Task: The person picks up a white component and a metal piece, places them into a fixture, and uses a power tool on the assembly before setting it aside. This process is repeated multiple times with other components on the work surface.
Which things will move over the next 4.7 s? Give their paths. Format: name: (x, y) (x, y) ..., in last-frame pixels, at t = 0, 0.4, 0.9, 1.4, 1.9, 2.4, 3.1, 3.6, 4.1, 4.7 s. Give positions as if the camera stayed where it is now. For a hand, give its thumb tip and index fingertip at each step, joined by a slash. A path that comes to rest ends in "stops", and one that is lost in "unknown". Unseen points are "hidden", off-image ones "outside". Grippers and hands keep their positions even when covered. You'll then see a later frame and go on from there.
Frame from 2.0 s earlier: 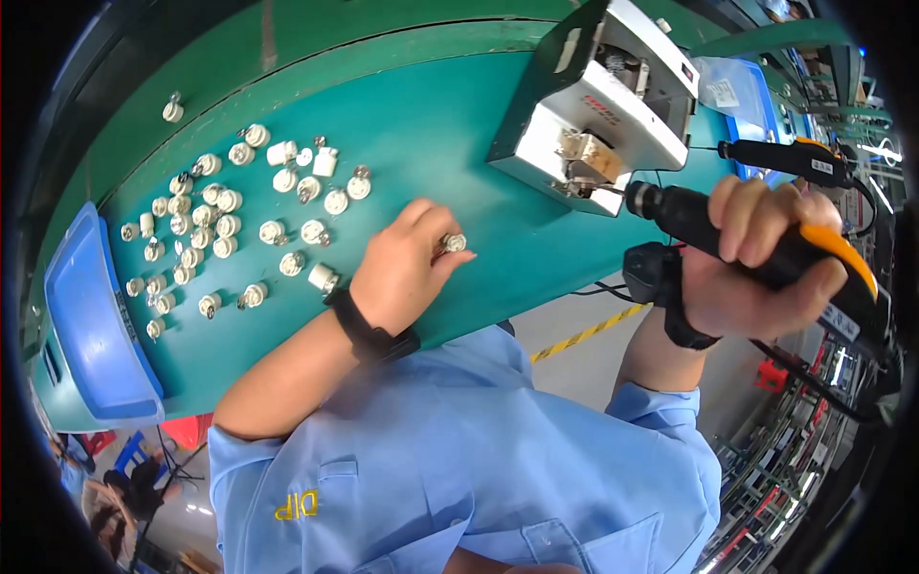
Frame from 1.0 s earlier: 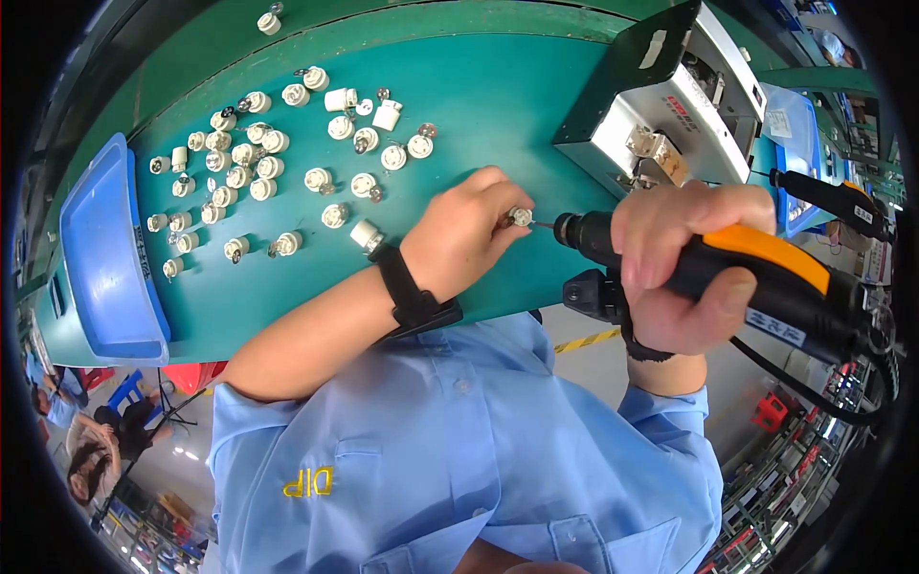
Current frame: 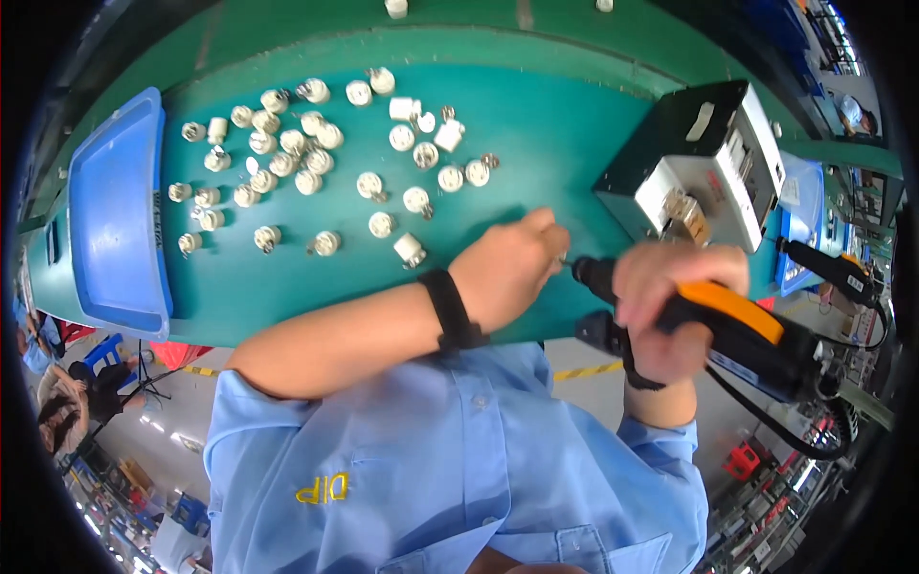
black and orange electric screwdriver: (707, 321) (774, 361) (806, 347) (809, 330) (802, 259) (729, 309) (774, 338) (801, 314) (761, 300) (702, 325)
white ceramic lamp socket: (560, 258) (598, 176) (642, 59) stops
white ceramic lamp socket: (396, 6) (396, 6) (497, 130) (566, 243) (568, 249) (561, 249) (565, 249) (571, 250) (568, 253) (560, 251)
left hand: (548, 272)/(557, 259) (542, 28)/(541, 6) (539, 174)/(537, 160) (536, 259)/(548, 234) (531, 258)/(546, 239) (545, 262)/(555, 240) (549, 261)/(553, 243) (540, 262)/(550, 242) (544, 263)/(559, 242) (550, 264)/(560, 247)
right hand: (720, 364)/(698, 275) (807, 413)/(810, 357) (836, 390)/(835, 320) (834, 349)/(822, 284) (840, 263)/(806, 217) (742, 323)/(723, 251) (815, 369)/(799, 290) (830, 325)/(812, 266) (809, 293)/(773, 251) (696, 350)/(672, 270)

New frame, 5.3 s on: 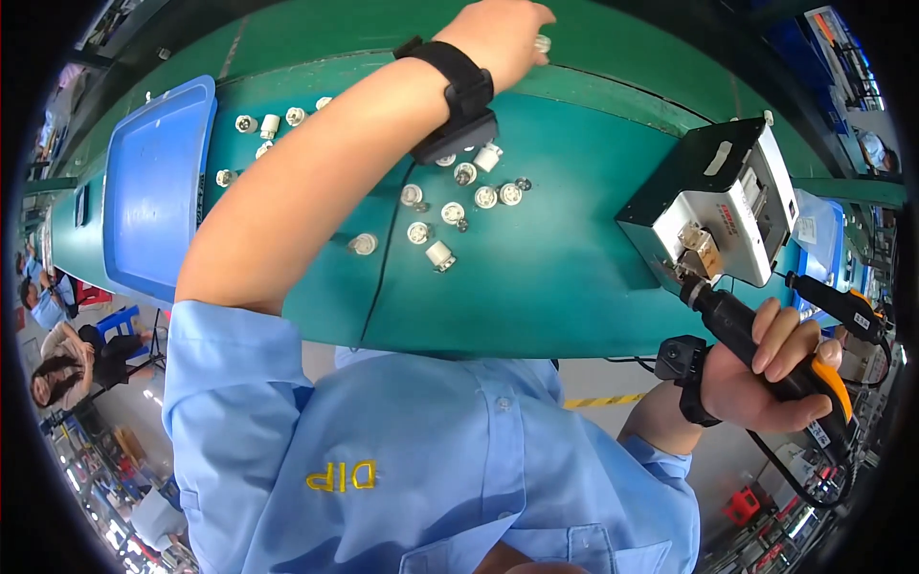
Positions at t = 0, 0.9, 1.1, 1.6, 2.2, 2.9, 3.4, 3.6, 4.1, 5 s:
black and orange electric screwdriver: (775, 356) (801, 313) (793, 278) (723, 315) (712, 313) (800, 322) (784, 282) (741, 328) (702, 331) (724, 349)
white ceramic lamp socket: (541, 46) (655, 62) hidden hidden hidden hidden hidden hidden hidden hidden
white ceramic lamp socket: (510, 194) (560, 267) (562, 268) (571, 273) (574, 274) (565, 274) (563, 274) (570, 275) (573, 279) (583, 269)
left hand: (541, 47)/(540, 21) (558, 280)/(571, 264) (558, 282)/(573, 263) (569, 287)/(579, 268) (573, 285)/(583, 268) (564, 278)/(574, 267) (565, 286)/(583, 272) (569, 282)/(585, 267) (568, 283)/(583, 271) (569, 271)/(581, 260)
right hand: (815, 436)/(834, 355) (839, 316)/(815, 268) (832, 258)/(809, 230) (732, 321)/(707, 260) (694, 315)/(685, 260) (831, 334)/(808, 279) (833, 267)/(807, 236) (781, 356)/(754, 292) (717, 363)/(694, 289) (778, 407)/(771, 322)

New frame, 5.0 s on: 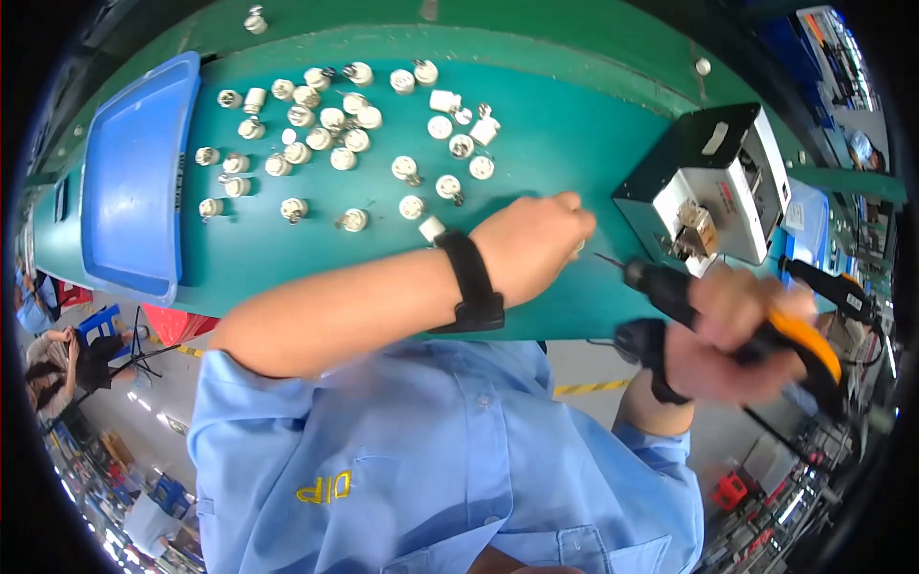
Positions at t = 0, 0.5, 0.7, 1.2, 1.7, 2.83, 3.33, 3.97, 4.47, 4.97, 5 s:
black and orange electric screwdriver: (740, 323) (781, 385) (801, 357) (810, 324) (779, 290) (777, 337) (804, 314) (742, 323) (719, 323) (707, 308) (706, 310)
white ceramic lamp socket: (577, 248) (539, 12) stops
white ceramic lamp socket: (485, 131) (485, 131) (512, 166) (570, 252) (566, 254) (561, 254) (572, 255) stops
left hand: (566, 250)/(578, 239) (532, 108)/(522, 68) (480, 138)/(488, 116) (559, 260)/(577, 245) (554, 268)/(571, 248) (559, 269)/(569, 249) (564, 275)/(578, 254) (566, 270)/(580, 251) (567, 273)/(579, 256) stops
right hand: (796, 379)/(784, 295) (806, 423)/(814, 368) (832, 384)/(834, 332) (822, 318)/(810, 274) (829, 300)/(804, 252) (798, 371)/(790, 296) (834, 325)/(815, 266) (752, 350)/(744, 279) (724, 361)/(705, 280) (714, 342)/(691, 269) (714, 339)/(691, 267)

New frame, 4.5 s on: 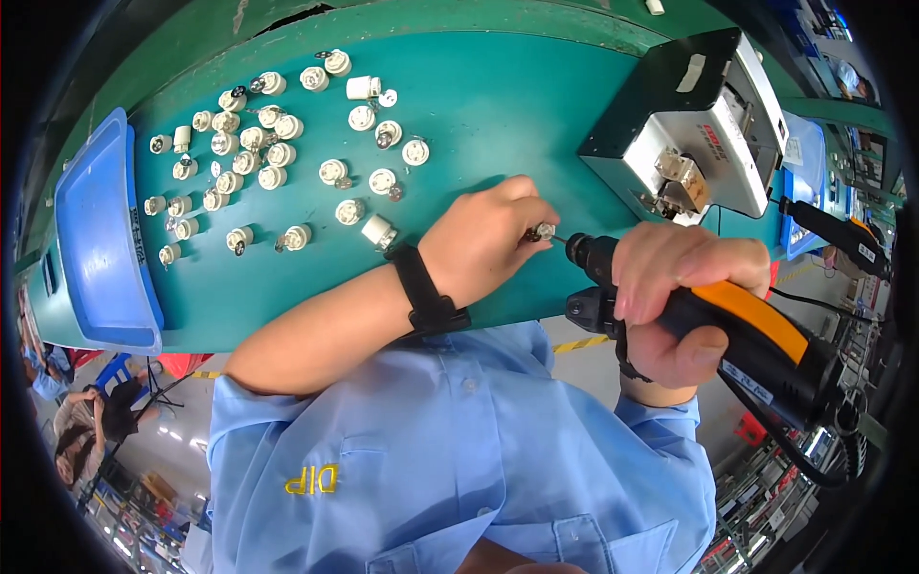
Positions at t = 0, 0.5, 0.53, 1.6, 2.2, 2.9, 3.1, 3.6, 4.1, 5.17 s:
black and orange electric screwdriver: (711, 323) (693, 307) (692, 310) (822, 314) (805, 249) (762, 342) (769, 355) (805, 360) (786, 383) (754, 297)
white ceramic lamp socket: (544, 231) (544, 225) (542, 225) (466, 146) stops
white ceramic lamp socket: hidden hidden hidden (519, 219) (537, 220) (545, 220) stops
left hand: (538, 246)/(549, 226) (541, 243)/(544, 227) (541, 242)/(542, 226) (532, 229)/(541, 209) (533, 234)/(547, 212) (549, 252)/(565, 237) (556, 253)/(565, 239) (610, 131)/(650, 79) outside (549, 241)/(558, 208)
right hand: (716, 379)/(693, 261) (701, 358)/(672, 249) (701, 356)/(672, 246) (855, 343)/(845, 266) (853, 256)/(822, 205) (806, 428)/(801, 308) (800, 453)/(812, 337) (823, 418)/(817, 345) (787, 427)/(781, 368) (781, 316)/(742, 212)

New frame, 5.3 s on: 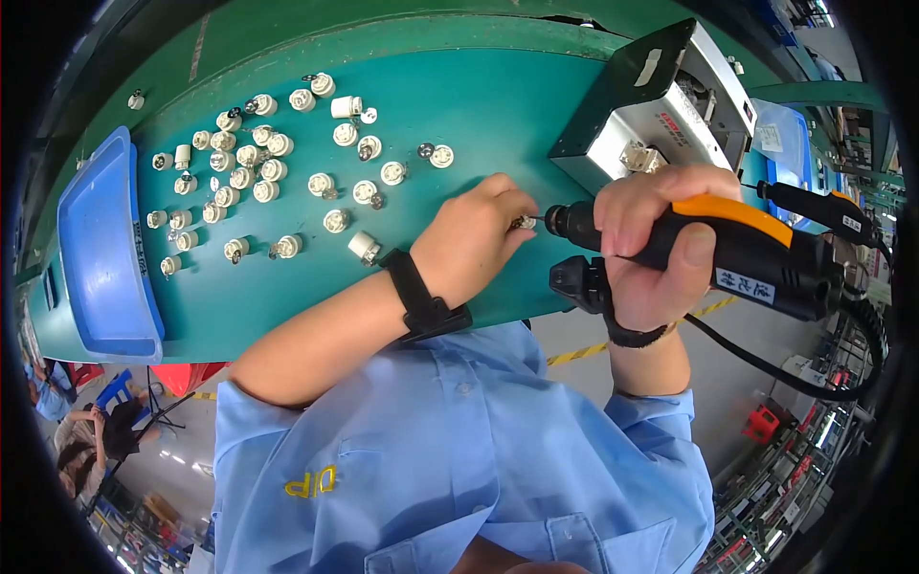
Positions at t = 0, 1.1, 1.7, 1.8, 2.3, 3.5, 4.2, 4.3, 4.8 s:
black and orange electric screwdriver: (696, 247) (675, 222) (787, 264) (786, 254) (758, 200) (673, 261) (749, 293) (762, 298) (796, 288)
white ceramic lamp socket: (527, 222) (523, 220) (518, 219) (519, 219) (518, 223) (530, 228) (432, 79) (418, 61) outside
white ceramic lamp socket: (136, 100) (136, 100) (136, 100) (136, 100) (136, 100) (136, 100) (136, 100) (136, 100) outside
left hand: (525, 238)/(530, 211) (527, 238)/(531, 217) (517, 232)/(515, 213) (521, 231)/(521, 211) (516, 237)/(525, 216) (522, 244)/(536, 219) (500, 205)/(508, 182) (456, 97)/(462, 73) (310, 3)/outside
right hand: (711, 247)/(678, 175) (675, 219)/(639, 174) (836, 299)/(808, 212) (832, 276)/(799, 198) (810, 185)/(763, 155) (693, 316)/(664, 218) (816, 359)/(804, 276) (820, 358)/(813, 281) (841, 331)/(826, 255)

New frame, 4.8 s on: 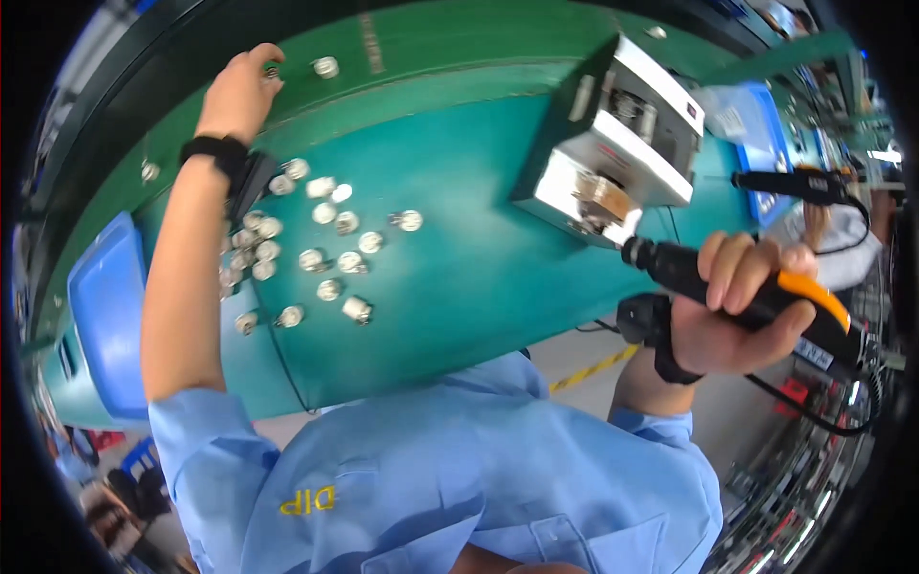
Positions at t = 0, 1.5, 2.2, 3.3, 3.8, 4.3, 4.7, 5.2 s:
black and orange electric screwdriver: (754, 294) (617, 296) (569, 303) (690, 243) (594, 307) (635, 316) (745, 325) (751, 353)
white ceramic lamp socket: (270, 69) (475, 270) (480, 272) (491, 278) (490, 276) (408, 166) (352, 95) (305, 37)
white ceramic lamp socket: (149, 171) (149, 171) (149, 171) (149, 171) (149, 171) (149, 171) (333, 62) hidden
left hand: (284, 83)/(285, 67) (486, 283)/(489, 261) (487, 284)/(491, 264) (484, 287)/(491, 269) (492, 288)/(495, 268) (476, 290)/(483, 273) (325, 51)/(322, 36) (554, 28)/(558, 19)
right hand: (808, 327)/(784, 255) (650, 319)/(614, 232) (550, 331)/(542, 258) (747, 210)/(694, 178) (592, 318)/(571, 249) (660, 375)/(623, 287) (788, 359)/(773, 292) (771, 379)/(762, 337)

